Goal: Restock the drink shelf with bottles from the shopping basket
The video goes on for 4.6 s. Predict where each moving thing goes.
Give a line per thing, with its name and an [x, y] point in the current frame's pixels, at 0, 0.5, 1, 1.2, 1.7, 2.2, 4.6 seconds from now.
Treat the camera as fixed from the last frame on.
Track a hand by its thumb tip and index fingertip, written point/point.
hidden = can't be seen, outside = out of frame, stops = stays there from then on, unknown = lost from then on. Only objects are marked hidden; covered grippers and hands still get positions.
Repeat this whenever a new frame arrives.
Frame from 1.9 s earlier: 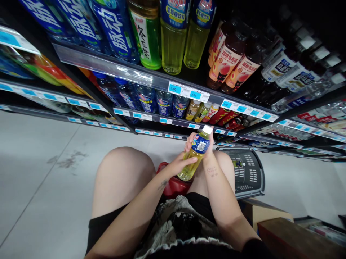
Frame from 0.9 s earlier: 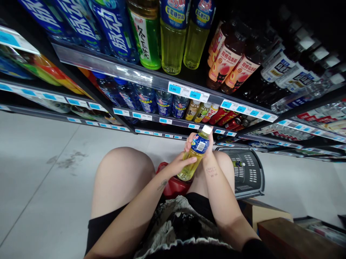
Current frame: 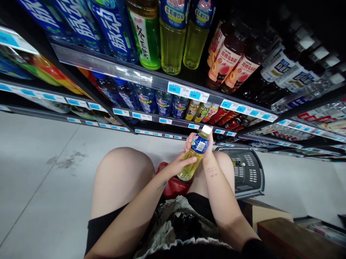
yellow drink bottle with blue label and white cap: [195, 153] [195, 153] [187, 152] [179, 138] [191, 57] [193, 45] [197, 54]
left hand: [197, 159]/[200, 153] [197, 159]/[200, 153] [191, 155]/[188, 153] [182, 144]/[179, 138] [200, 75]/[183, 55] [201, 68]/[183, 51] unknown
right hand: [213, 125]/[192, 141] [213, 125]/[193, 141] [194, 122]/[187, 135] [183, 136]/[182, 143] [171, 149]/[173, 146] [171, 152]/[173, 145] [222, 179]/[224, 177]

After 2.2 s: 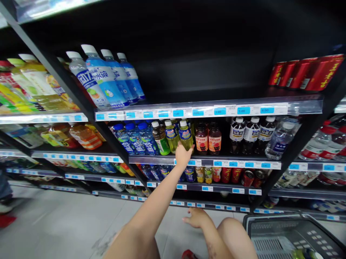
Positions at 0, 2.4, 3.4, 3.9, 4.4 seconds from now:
yellow drink bottle with blue label and white cap: [303, 254] [303, 254] outside outside outside
right hand: [182, 221]/[187, 213] outside unknown

